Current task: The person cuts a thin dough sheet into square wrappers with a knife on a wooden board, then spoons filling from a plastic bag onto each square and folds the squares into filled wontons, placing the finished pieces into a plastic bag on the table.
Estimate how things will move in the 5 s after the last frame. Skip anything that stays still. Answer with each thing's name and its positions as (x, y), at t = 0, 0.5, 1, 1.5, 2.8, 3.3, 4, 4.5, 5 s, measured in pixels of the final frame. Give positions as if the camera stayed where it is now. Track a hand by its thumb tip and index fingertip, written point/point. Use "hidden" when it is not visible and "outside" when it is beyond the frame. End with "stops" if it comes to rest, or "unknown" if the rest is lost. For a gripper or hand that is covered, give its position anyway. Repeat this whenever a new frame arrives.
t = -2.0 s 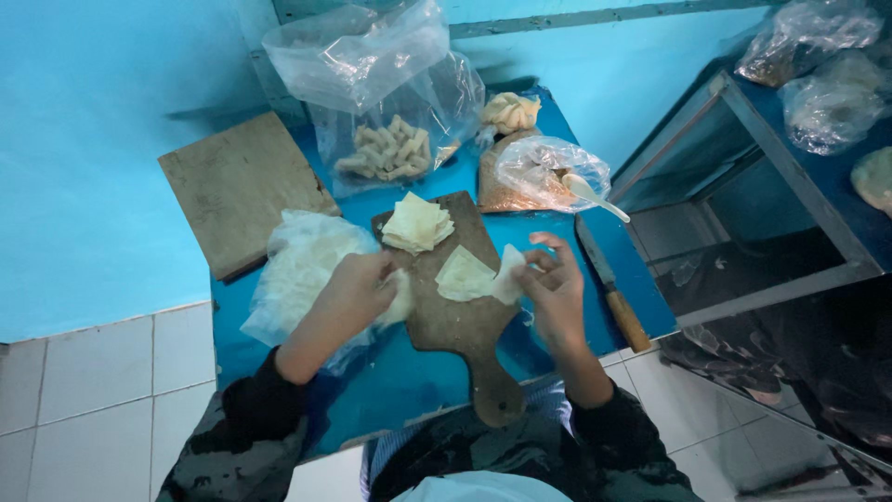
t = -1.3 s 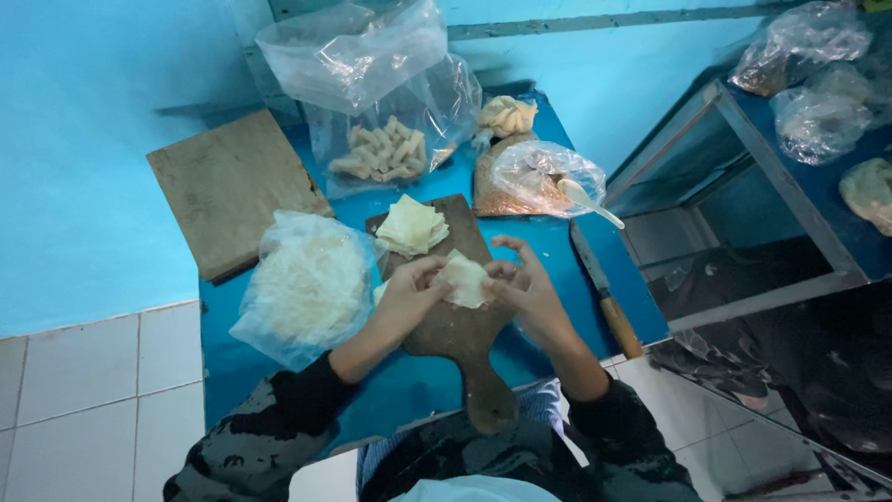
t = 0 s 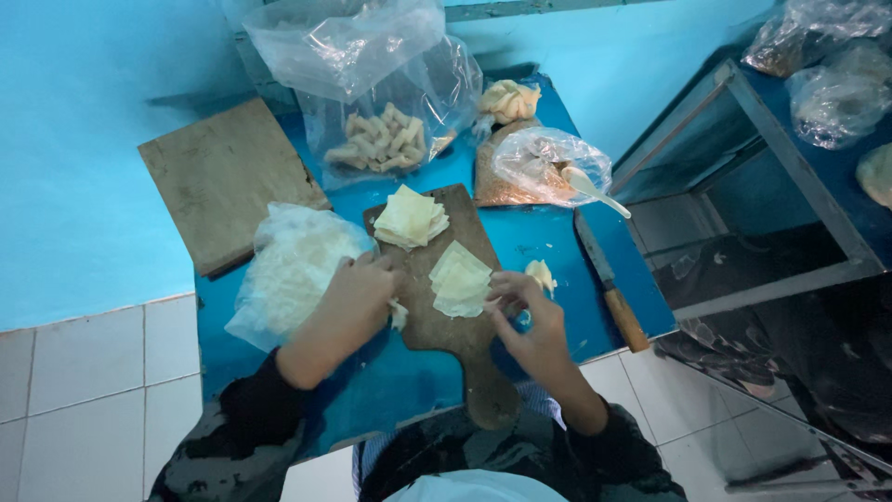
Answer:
square dough wrapper: (397, 312) (437, 315) (448, 313) (459, 322) (462, 291) (463, 299) (464, 301) (464, 301) hidden
square dough wrapper: hidden hidden hidden hidden hidden hidden (393, 313) (406, 295) (468, 306)
left hand: (384, 302)/(396, 287) (431, 324)/(427, 304) (421, 335)/(414, 317) (456, 334)/(467, 281) (443, 319)/(447, 310) (442, 333)/(447, 325) (392, 324)/(397, 295) (400, 305)/(398, 293) (453, 313)/(453, 301)
right hand: (488, 306)/(495, 275) (465, 319)/(473, 280) (473, 305)/(476, 268) (482, 305)/(482, 271) (486, 305)/(478, 283) (487, 319)/(483, 305) (508, 313)/(508, 305) (493, 317)/(499, 291) (484, 307)/(493, 267)

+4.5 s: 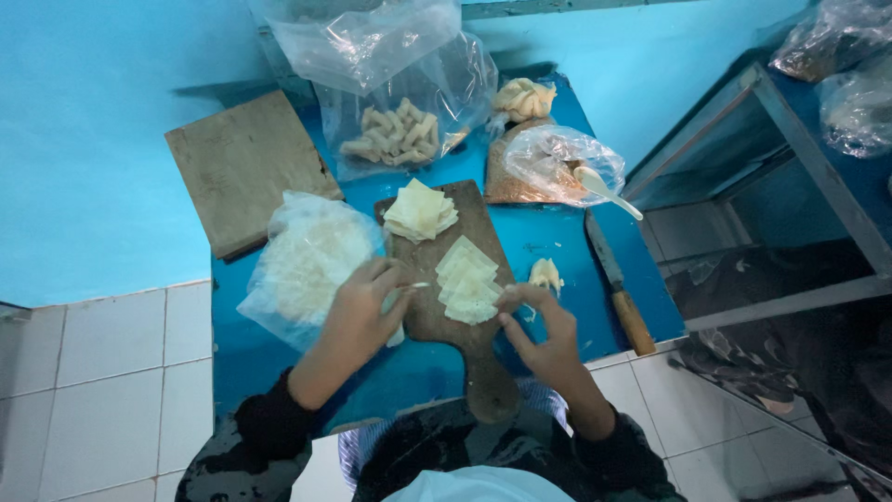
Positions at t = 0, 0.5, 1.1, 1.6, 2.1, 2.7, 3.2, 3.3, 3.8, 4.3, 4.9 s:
square dough wrapper: (413, 287) (474, 302) (473, 307) (470, 310) (470, 310) hidden hidden hidden hidden hidden hidden
square dough wrapper: hidden (384, 312) (384, 312) (391, 326) (453, 369) (479, 317) (482, 340) stops
left hand: (408, 298)/(406, 286) (461, 309)/(461, 298) (457, 321)/(447, 298) (393, 334)/(388, 319) (445, 368)/(444, 357) (451, 331)/(458, 320) (449, 363)/(457, 348) (450, 363)/(459, 346) (459, 365)/(462, 351) (469, 370)/(463, 345) (477, 368)/(469, 336)
right hand: (500, 315)/(507, 289) (492, 305)/(502, 265) (493, 315)/(506, 278) (501, 325)/(501, 301) (472, 373)/(465, 309) (498, 323)/(505, 315) (523, 345)/(509, 315) (544, 341)/(527, 284) (575, 315)/(551, 281) (560, 318)/(536, 301) (508, 335)/(488, 309)

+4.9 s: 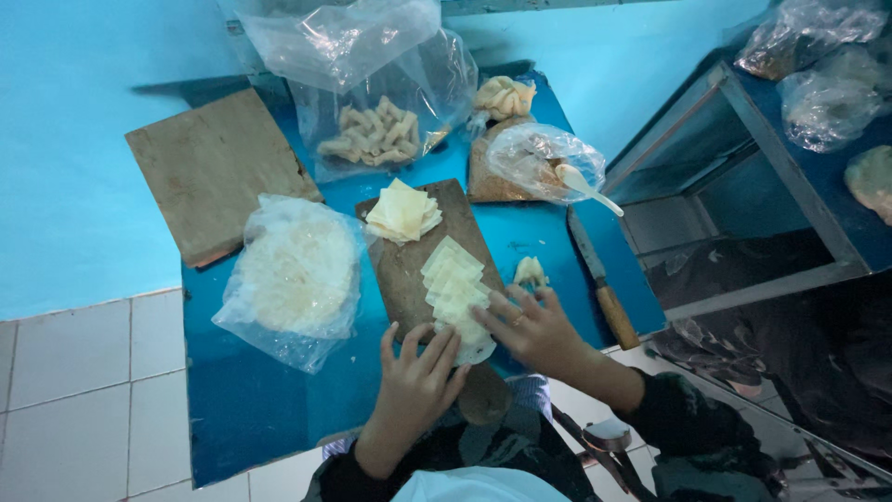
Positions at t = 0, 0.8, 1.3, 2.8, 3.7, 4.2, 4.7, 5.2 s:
left hand: (464, 368)/(455, 336) (460, 361)/(451, 318) (459, 359)/(449, 317) (455, 341)/(446, 304) stops
right hand: (494, 334)/(474, 308) (486, 320)/(458, 296) (488, 320)/(462, 297) (546, 313)/(516, 287) (496, 307)/(467, 265) (532, 279)/(493, 261) (546, 313)/(520, 287) (485, 283)/(445, 253)

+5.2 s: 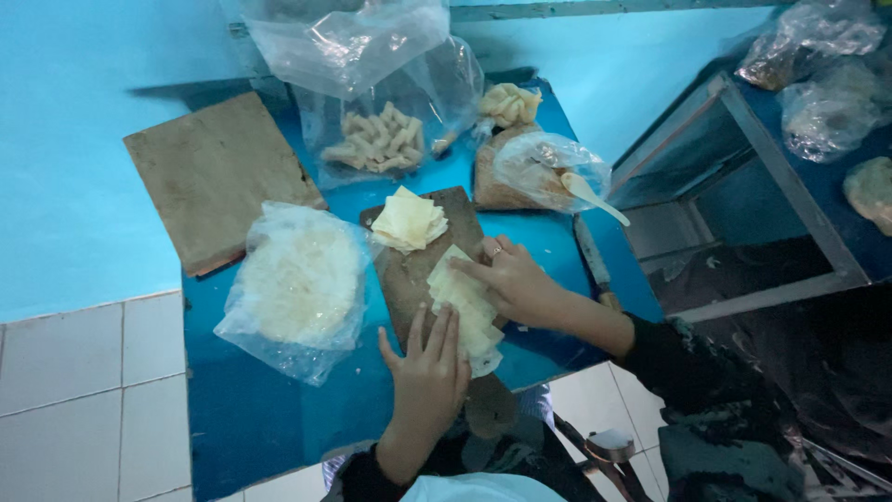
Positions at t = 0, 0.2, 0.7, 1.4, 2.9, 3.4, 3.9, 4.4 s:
white plastic spoon: (591, 197) (591, 197) (591, 197) (591, 197) (591, 197) (591, 197) (585, 195) (572, 170)
right hand: (487, 290)/(448, 260) (494, 305)/(462, 259) (490, 272)/(456, 242) (508, 264)/(458, 251) (499, 273)/(459, 243) (506, 309)/(463, 280) (588, 206)/(611, 185) (581, 175)/(580, 159)

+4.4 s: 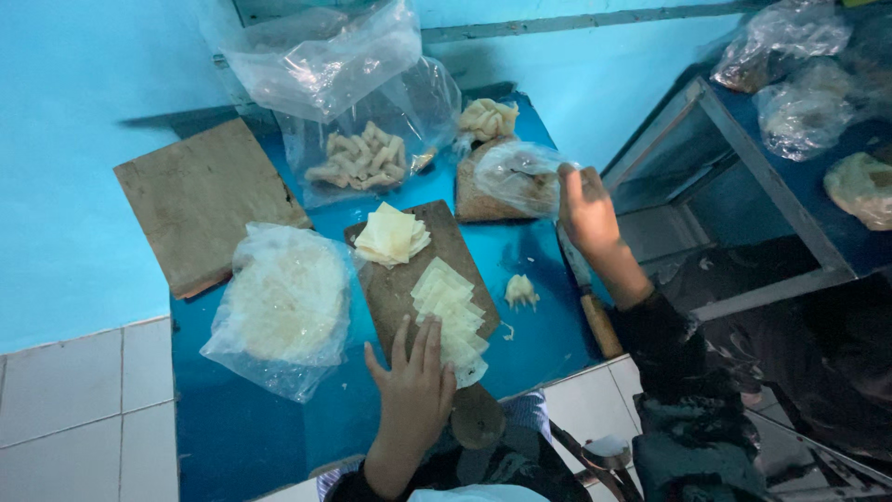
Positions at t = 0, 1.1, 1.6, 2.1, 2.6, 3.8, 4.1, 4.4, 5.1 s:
white plastic spoon: (555, 179) (578, 183) (581, 186) (576, 238) (483, 349) (471, 356) (471, 355) (474, 352) (570, 183)
left hand: (449, 363)/(435, 320) (442, 364)/(433, 324) (444, 363)/(433, 325) (424, 383)/(403, 369) (440, 380)/(426, 374) (433, 370)/(424, 362) stops
right hand: (565, 183)/(563, 168) (595, 168)/(620, 157) (599, 169)/(623, 157) (600, 230)/(630, 211) (512, 334)/(528, 313) (511, 355)/(534, 349) (510, 356)/(533, 350) (513, 353)/(535, 347) (591, 176)/(617, 151)

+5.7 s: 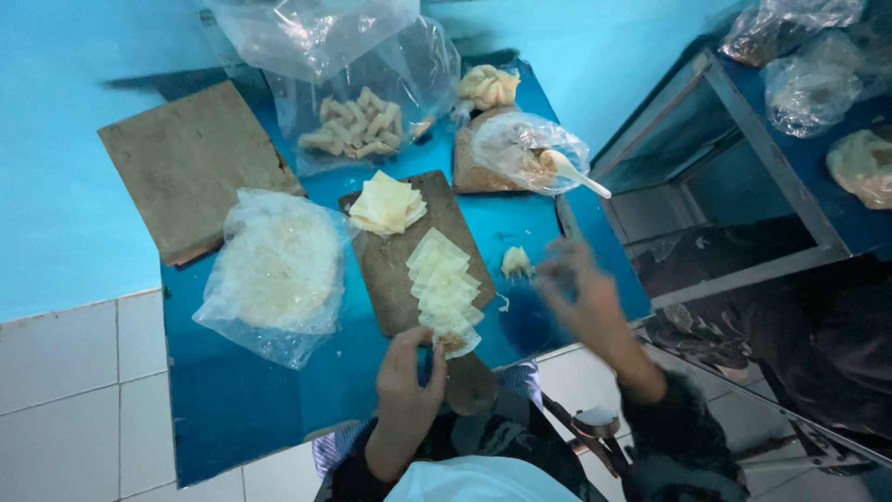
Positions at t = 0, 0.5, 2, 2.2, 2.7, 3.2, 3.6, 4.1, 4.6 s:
left hand: (438, 350)/(427, 333) (446, 359)/(439, 341) (438, 369)/(448, 336) (439, 375)/(448, 336) (446, 356)/(443, 336) (440, 340)/(440, 334) (445, 348)/(440, 335) (443, 338)/(440, 332) (437, 331)/(436, 327)
right hand: (539, 282)/(550, 251) (468, 346)/(485, 306) (470, 360)/(481, 309) (467, 364)/(472, 324) (459, 346)/(465, 326) (459, 341)/(460, 322) (457, 344)/(458, 325) (456, 331)/(452, 286) (454, 341)/(449, 309)

